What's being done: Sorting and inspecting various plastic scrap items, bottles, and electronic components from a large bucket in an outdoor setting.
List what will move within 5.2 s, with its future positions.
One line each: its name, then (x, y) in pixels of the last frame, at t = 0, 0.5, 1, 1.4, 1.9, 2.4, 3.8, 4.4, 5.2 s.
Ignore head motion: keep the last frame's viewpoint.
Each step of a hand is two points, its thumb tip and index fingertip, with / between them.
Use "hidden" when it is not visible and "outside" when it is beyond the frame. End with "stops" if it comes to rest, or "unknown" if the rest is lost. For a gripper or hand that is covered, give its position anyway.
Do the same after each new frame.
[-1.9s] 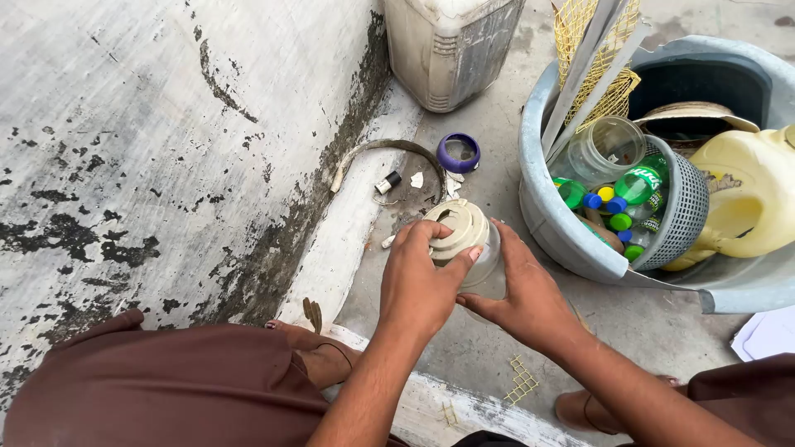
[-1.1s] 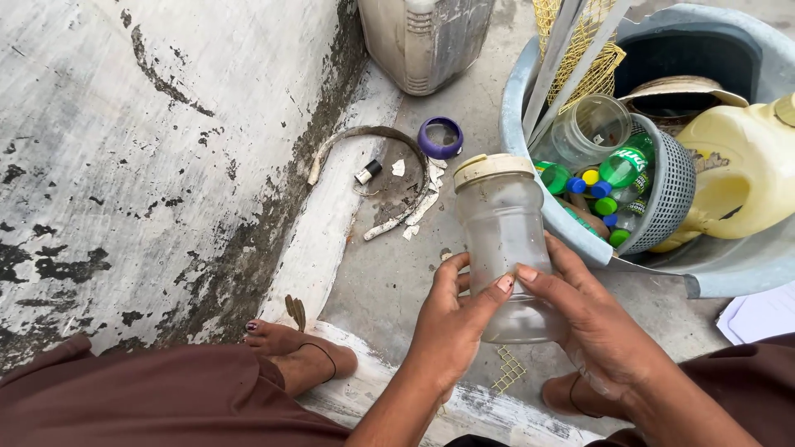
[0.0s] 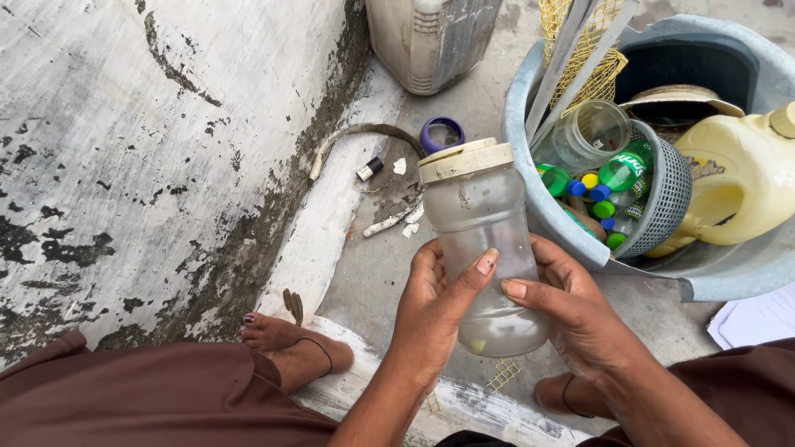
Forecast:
left hand: (485, 259)/(462, 241) (513, 299)/(438, 223) (501, 313)/(443, 215) (512, 313)/(449, 214) (516, 309)/(453, 214) (521, 309)/(455, 208) (516, 310)/(450, 209) (517, 309)/(454, 205) (516, 295)/(435, 200)
right hand: (513, 284)/(502, 243) (535, 273)/(508, 226) (493, 310)/(513, 219) (498, 308)/(510, 220) (507, 299)/(511, 219) (522, 287)/(509, 220) (563, 238)/(508, 222) (569, 220)/(506, 214) (501, 271)/(502, 209)

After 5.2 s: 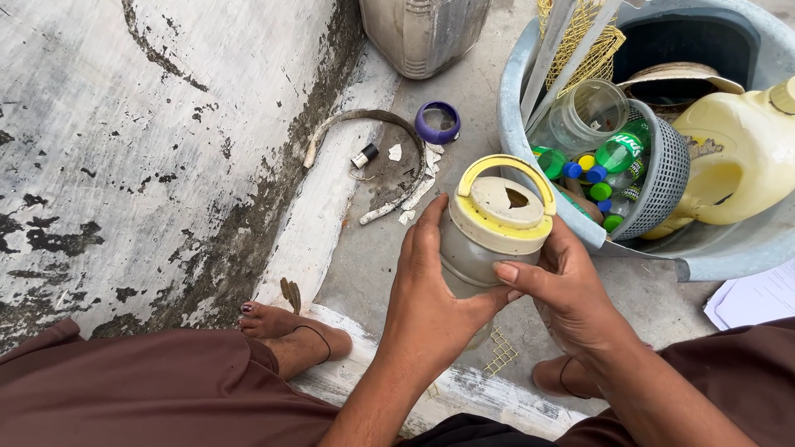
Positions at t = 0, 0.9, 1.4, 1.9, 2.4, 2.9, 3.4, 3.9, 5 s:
clear plastic jar with cream lid and handle: (488, 255) (436, 242) (468, 240) (466, 244) (472, 249) (458, 255) (478, 259) (470, 264) (458, 206)
left hand: (521, 292)/(436, 195) (465, 243)/(383, 200) (475, 243)/(449, 209) (482, 253)/(451, 214) (492, 260)/(437, 212) (491, 258)/(416, 203) (501, 262)/(429, 206) (488, 256)/(424, 210) (459, 235)/(439, 222)
right hand: (505, 267)/(505, 203) (468, 293)/(479, 218) (474, 282)/(473, 228) (482, 289)/(471, 233) (476, 281)/(475, 222) (475, 287)/(473, 216) (474, 270)/(482, 218) (474, 264)/(468, 225) (478, 256)/(478, 209)

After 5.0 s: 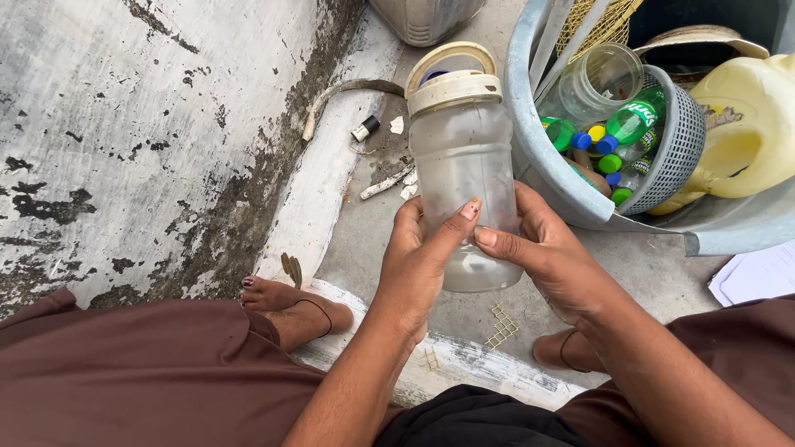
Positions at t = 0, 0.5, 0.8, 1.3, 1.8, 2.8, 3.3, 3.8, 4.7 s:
clear plastic jar with cream lid and handle: (466, 181) (473, 183) (474, 183) (460, 214) (463, 234) (468, 229) (472, 225) (478, 217) (477, 219)
left hand: (467, 211)/(445, 200) (407, 187)/(413, 181) (407, 187)/(385, 171) (472, 217)/(429, 194) (481, 217)/(420, 162) (502, 254)/(423, 175) (515, 262)/(429, 163) (527, 255)/(430, 161) (526, 257)/(440, 165)
right hand: (486, 233)/(485, 186) (479, 247)/(509, 177) (480, 248)/(511, 171) (479, 259)/(484, 184) (466, 276)/(471, 193) (464, 273)/(484, 183) (477, 281)/(485, 179) (463, 261)/(500, 175) (453, 263)/(495, 173)

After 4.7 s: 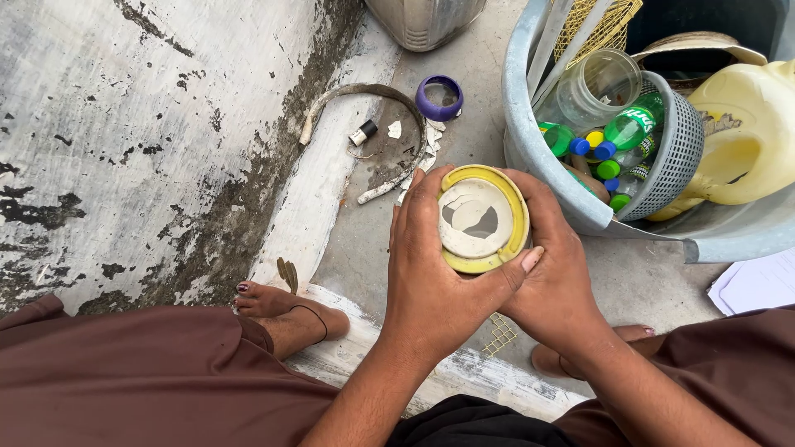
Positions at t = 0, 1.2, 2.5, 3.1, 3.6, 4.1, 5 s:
clear plastic jar with cream lid and handle: (481, 223) (479, 231) (508, 213) (439, 189) (464, 199) (442, 206) (454, 212)
left hand: (530, 262)/(444, 169) (516, 251)/(459, 184) (524, 248)/(430, 174) (465, 204)/(430, 191) (445, 202)/(416, 209) (447, 208)/(411, 207) (468, 215)/(405, 194)
right hand: (457, 267)/(499, 178) (453, 284)/(481, 180) (513, 219)/(557, 147) (459, 265)/(483, 193) (507, 207)/(471, 221) (502, 222)/(466, 220) (501, 250)/(477, 205)

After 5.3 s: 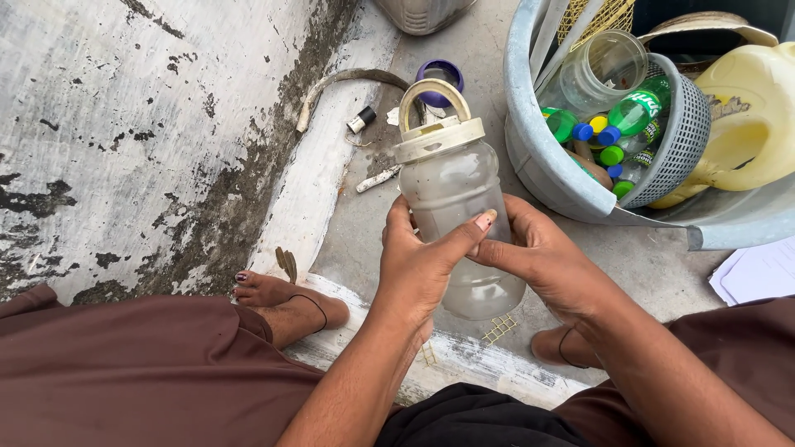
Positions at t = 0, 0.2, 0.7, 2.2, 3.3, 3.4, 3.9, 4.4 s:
clear plastic jar with cream lid and handle: (460, 217) (466, 213) (444, 212) (454, 225) (527, 159) (527, 165) (508, 179) (485, 204)
left hand: (483, 221)/(426, 195) (456, 195)/(420, 189) (474, 209)/(396, 172) (477, 206)/(415, 190) (520, 245)/(439, 190) (509, 252)/(436, 166) (458, 250)/(430, 157) (432, 193)/(434, 160)
right hand: (473, 247)/(466, 207) (480, 236)/(473, 202) (470, 248)/(473, 181) (481, 237)/(472, 184) (614, 148)/(523, 138) (664, 138)/(528, 124) (616, 130)/(498, 146) (581, 151)/(502, 160)

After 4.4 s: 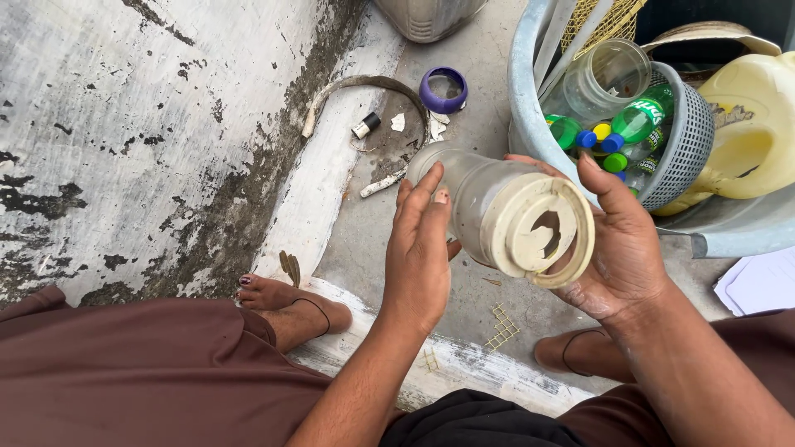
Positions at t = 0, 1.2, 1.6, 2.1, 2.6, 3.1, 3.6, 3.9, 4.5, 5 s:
clear plastic jar with cream lid and handle: (491, 209) (490, 194) (488, 214) (470, 205) (462, 221) (476, 199) (488, 198) (480, 211) (479, 216) (478, 219)
left hand: (438, 197)/(440, 165) (381, 187)/(442, 176) (429, 192)/(447, 168) (461, 220)/(437, 171) (466, 202)/(413, 178) (501, 246)/(424, 154) (480, 241)/(449, 162) (471, 226)/(445, 170) (467, 230)/(444, 173) (451, 211)/(446, 177)
right hand: (587, 157)/(508, 165) (478, 257)/(505, 162) (479, 259)/(498, 155) (518, 213)/(515, 159) (492, 260)/(497, 169) (519, 210)/(495, 164) (497, 240)/(504, 162) (485, 254)/(500, 166) (482, 256)/(498, 168) (475, 260)/(492, 171)

